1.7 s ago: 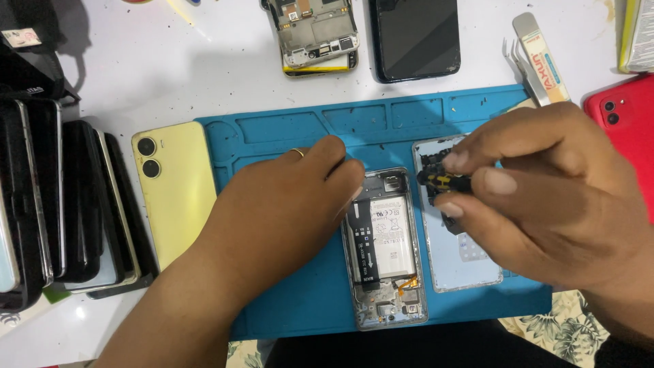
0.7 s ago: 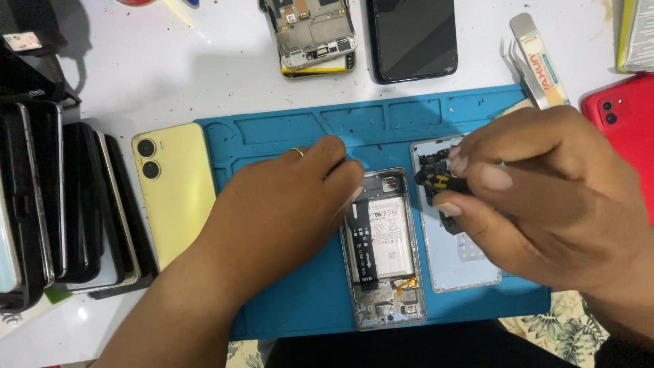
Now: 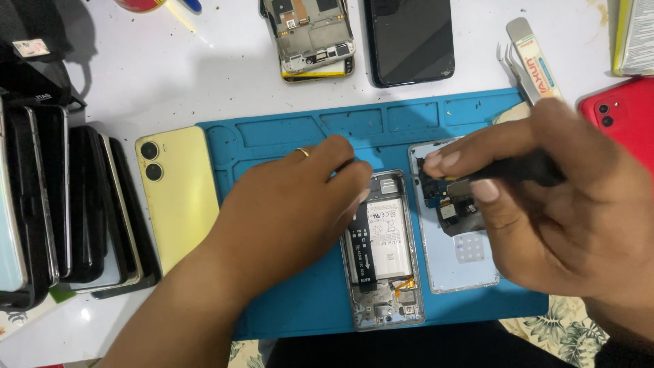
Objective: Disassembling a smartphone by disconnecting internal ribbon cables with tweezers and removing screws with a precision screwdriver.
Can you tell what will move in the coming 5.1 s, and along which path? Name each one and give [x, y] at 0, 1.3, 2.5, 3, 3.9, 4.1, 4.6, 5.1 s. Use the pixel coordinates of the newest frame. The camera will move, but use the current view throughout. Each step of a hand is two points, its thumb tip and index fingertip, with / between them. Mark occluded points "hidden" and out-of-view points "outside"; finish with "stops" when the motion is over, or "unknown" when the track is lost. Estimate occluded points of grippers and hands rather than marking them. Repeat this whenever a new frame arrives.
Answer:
black and yellow precision screwdriver: [475, 174] [514, 130] [459, 168] [447, 197] [436, 194] [444, 190] [465, 179] [583, 91]
left hand: [346, 197]/[352, 185] [387, 171]/[393, 192] [355, 186]/[362, 192] [351, 187]/[362, 193] [373, 187]/[373, 186] [375, 184]/[368, 192] [382, 184]/[373, 194] [377, 178]/[384, 190]
right hand: [493, 191]/[548, 102] [531, 133]/outside [470, 184]/[511, 109] [460, 221]/[474, 176] [468, 216]/[464, 185] [447, 231]/[440, 223] [478, 192]/[493, 139] outside/[633, 45]

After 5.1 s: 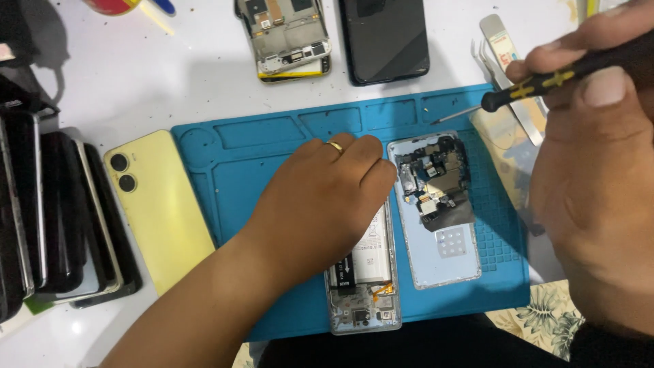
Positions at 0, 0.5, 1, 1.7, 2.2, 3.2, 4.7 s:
black and yellow precision screwdriver: [547, 83] [558, 75] [519, 97] [435, 149] [466, 141] [458, 143] [403, 210]
left hand: [357, 176]/[364, 188] [410, 176]/[414, 186] [381, 175]/[402, 160] [368, 237]/[356, 213] [380, 243]/[379, 218] [333, 227]/[325, 189] [305, 253]/[326, 181]
right hand: [611, 81]/[592, 37] [619, 81]/[591, 29] [570, 93]/[563, 46] [426, 156]/[441, 87] [460, 165]/[477, 69] [470, 145]/[540, 30] [422, 234]/[429, 201]

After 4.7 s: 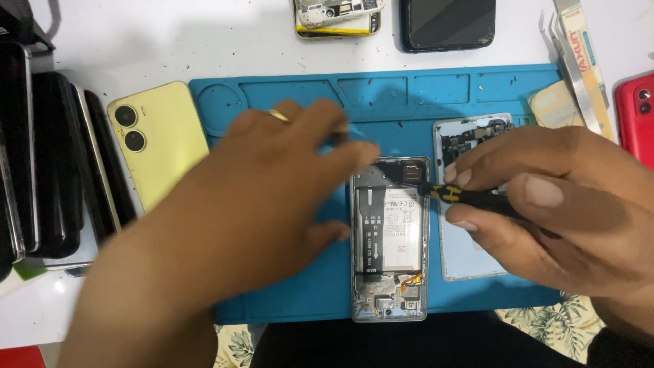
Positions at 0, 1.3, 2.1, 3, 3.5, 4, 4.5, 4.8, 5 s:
black and yellow precision screwdriver: [465, 197] [462, 198] [462, 199] [462, 199] [453, 207] [453, 205] [457, 203] [460, 200] [457, 211]
left hand: [338, 236]/[370, 158] [335, 222]/[322, 233] [288, 196]/[268, 215] [288, 198]/[273, 216] [270, 168]/[271, 198] [259, 142]/[272, 157] [266, 147]/[292, 152] [310, 154]/[320, 163] [336, 146]/[321, 159]
right hand: [473, 226]/[521, 190] [469, 227]/[526, 188] [474, 234]/[520, 200] [468, 232]/[502, 203] [450, 237]/[524, 215] [457, 229]/[524, 209] [476, 219]/[513, 162] [476, 205]/[539, 162] [446, 251]/[520, 227]

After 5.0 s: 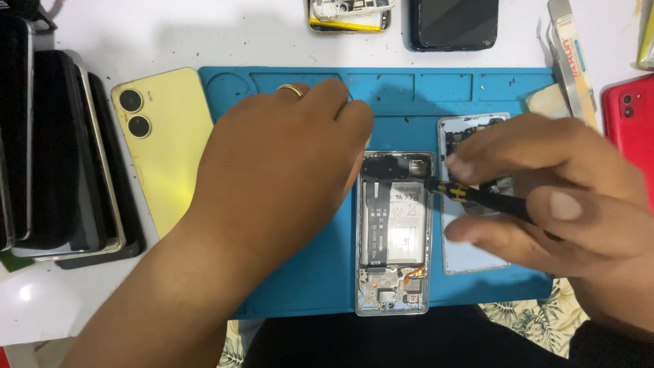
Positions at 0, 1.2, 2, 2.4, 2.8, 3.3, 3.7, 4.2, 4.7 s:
black and yellow precision screwdriver: [470, 194] [475, 197] [484, 182] [506, 195] [509, 192] [482, 184] [492, 163] [636, 36] [644, 26]
left hand: [345, 136]/[331, 148] [360, 149]/[365, 149] [365, 173]/[372, 176] [365, 172]/[378, 173] [363, 171]/[373, 178] [363, 159]/[371, 176] [350, 153]/[353, 167] [349, 148]/[336, 153] [360, 157]/[379, 178]
right hand: [454, 237]/[540, 200] [466, 224]/[526, 224] [489, 198]/[499, 158] [497, 208]/[473, 187] [502, 203]/[475, 177] [490, 211]/[487, 165] [510, 188]/[597, 88] outside outside

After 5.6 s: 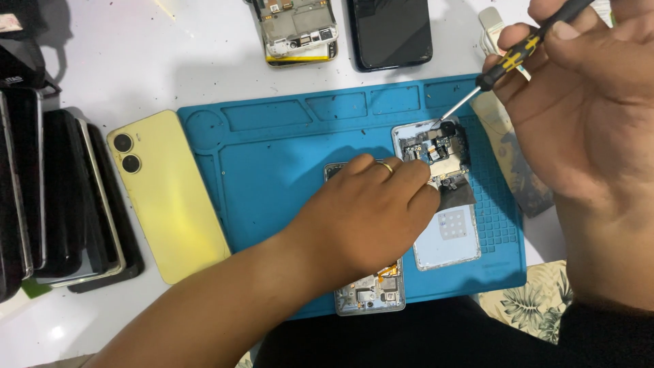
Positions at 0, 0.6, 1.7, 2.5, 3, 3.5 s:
black and yellow precision screwdriver: [521, 52] [458, 108] [418, 164] [413, 158] [406, 168] [412, 168]
left hand: [406, 198]/[404, 215] [293, 126]/[278, 129] [291, 129]/[286, 125] [292, 128]/[288, 126] [287, 130]/[286, 127] [292, 133]/[288, 123]
right hand: [552, 31]/outside [457, 97]/[518, 4] [409, 193]/[441, 146] [419, 178]/[420, 128] [404, 204]/[430, 159] [416, 188]/[441, 157]

